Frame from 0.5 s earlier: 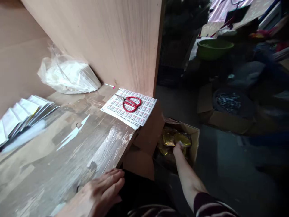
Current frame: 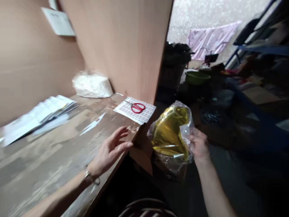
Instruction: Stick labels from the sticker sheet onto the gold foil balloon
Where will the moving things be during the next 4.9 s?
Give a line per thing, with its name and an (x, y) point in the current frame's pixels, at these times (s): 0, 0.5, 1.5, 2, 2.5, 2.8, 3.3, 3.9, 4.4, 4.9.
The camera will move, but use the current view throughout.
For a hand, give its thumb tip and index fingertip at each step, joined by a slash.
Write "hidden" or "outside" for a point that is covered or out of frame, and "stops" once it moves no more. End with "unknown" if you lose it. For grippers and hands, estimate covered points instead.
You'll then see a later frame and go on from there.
red-handled scissors: (136, 107) (136, 107) (136, 107) (136, 107) (136, 107) (136, 107) (136, 107) (129, 106) (107, 101) (94, 106)
stack of gold foil balloons: (171, 133) outside (9, 193) (4, 197) (6, 195) outside outside outside outside outside
clear plastic balloon bag: (173, 139) (10, 192) (15, 190) (10, 193) (9, 191) outside outside (1, 209) (0, 205) outside
left hand: (129, 146)/(129, 130) outside outside outside outside outside outside outside outside outside
right hand: (184, 137)/(187, 135) (37, 151)/(42, 151) (37, 152)/(47, 153) (34, 158)/(45, 152) (39, 158)/(48, 153) (36, 154)/(44, 155) (58, 132)/(56, 127) (128, 106)/(126, 103) (107, 101)/(106, 100) (38, 161)/(39, 165)

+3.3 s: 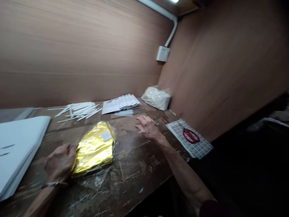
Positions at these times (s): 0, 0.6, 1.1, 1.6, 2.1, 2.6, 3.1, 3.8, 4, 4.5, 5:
red-handled scissors: (189, 134) (184, 130) (164, 114) (165, 117) stops
stack of gold foil balloons: (94, 149) (95, 152) (98, 148) (96, 144) (92, 142) (96, 144) (95, 146) (91, 147) (92, 148) (104, 145) (113, 143)
clear plastic balloon bag: (96, 153) (97, 154) (100, 152) (98, 145) (95, 144) (98, 147) (94, 150) (91, 149) (93, 150) (110, 142) (116, 141)
left hand: (78, 145)/(77, 149) (80, 144)/(78, 148) (77, 145)/(78, 149) (91, 137)/(87, 129) (98, 164)/(104, 152) (88, 163)/(98, 164) (68, 171)/(60, 164) (57, 159)/(56, 164) (58, 147)/(59, 157) (76, 138)/(72, 142) (87, 142)/(82, 145)
right hand: (139, 126)/(138, 121) (185, 130)/(183, 126) (165, 114)/(164, 113) (120, 137)/(119, 140) (126, 140)/(125, 143) (124, 154)/(120, 158) (116, 161)/(107, 151) (116, 159)/(110, 151) (116, 157)/(116, 160) (139, 138)/(138, 142) (145, 130)/(143, 132)

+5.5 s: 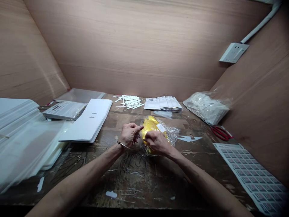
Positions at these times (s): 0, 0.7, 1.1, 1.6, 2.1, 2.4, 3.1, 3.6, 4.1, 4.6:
stack of gold foil balloons: (151, 133) (153, 136) (152, 134) (152, 132) (152, 133) (153, 134) (158, 143) (158, 140) (159, 133) (155, 153)
clear plastic balloon bag: (158, 134) (160, 136) (158, 134) (155, 134) (155, 134) (154, 136) (155, 141) (158, 140) (157, 131) (156, 154)
left hand: (144, 125)/(138, 131) (144, 130)/(139, 135) (149, 136)/(144, 138) (136, 138)/(135, 139) (150, 152)/(154, 148) (151, 148)/(152, 149) (129, 156)/(130, 157) (145, 154)/(147, 150) (147, 136)/(148, 137) (142, 139)/(137, 133)
right hand: (146, 138)/(147, 140) (150, 138)/(151, 138) (152, 137)/(153, 139) (159, 135)/(157, 135) (157, 134)/(156, 136) (155, 140)/(152, 136) (167, 143)/(169, 146) (169, 140)/(166, 142) (170, 144)/(164, 138) (162, 130)/(159, 129)

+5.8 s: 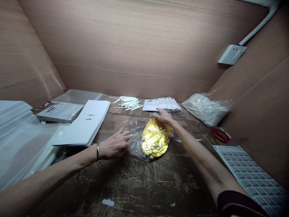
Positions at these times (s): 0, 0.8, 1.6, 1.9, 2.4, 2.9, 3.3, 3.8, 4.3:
stack of gold foil balloons: (155, 139) (146, 131) (148, 131) (148, 130) (148, 127) (129, 130) (127, 122) (117, 122) (114, 129)
clear plastic balloon bag: (147, 140) (144, 130) (147, 131) (148, 130) (147, 127) (144, 112) (130, 103) (116, 107) (94, 112)
left hand: (130, 149)/(125, 150) (136, 114)/(131, 110) (137, 133)/(139, 136) (131, 132)/(128, 134) (137, 123)/(132, 125) (150, 103)/(147, 103) (130, 88)/(127, 89) unknown
right hand: (154, 114)/(156, 109) (155, 133)/(152, 126) (158, 127)/(160, 116) (165, 125)/(166, 125) (170, 117)/(168, 120) (155, 91)/(154, 94) (137, 143)/(135, 138) (131, 127)/(136, 126) (128, 131)/(134, 128)

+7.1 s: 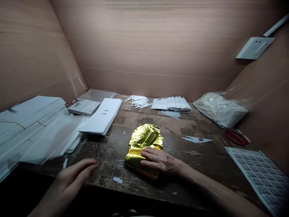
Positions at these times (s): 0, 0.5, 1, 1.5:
stack of gold foil balloons: (145, 149) (151, 132) (150, 131) (151, 136)
right hand: (152, 166)/(142, 165) (158, 142)/(150, 142) (157, 144)/(150, 143) (171, 132)/(169, 124)

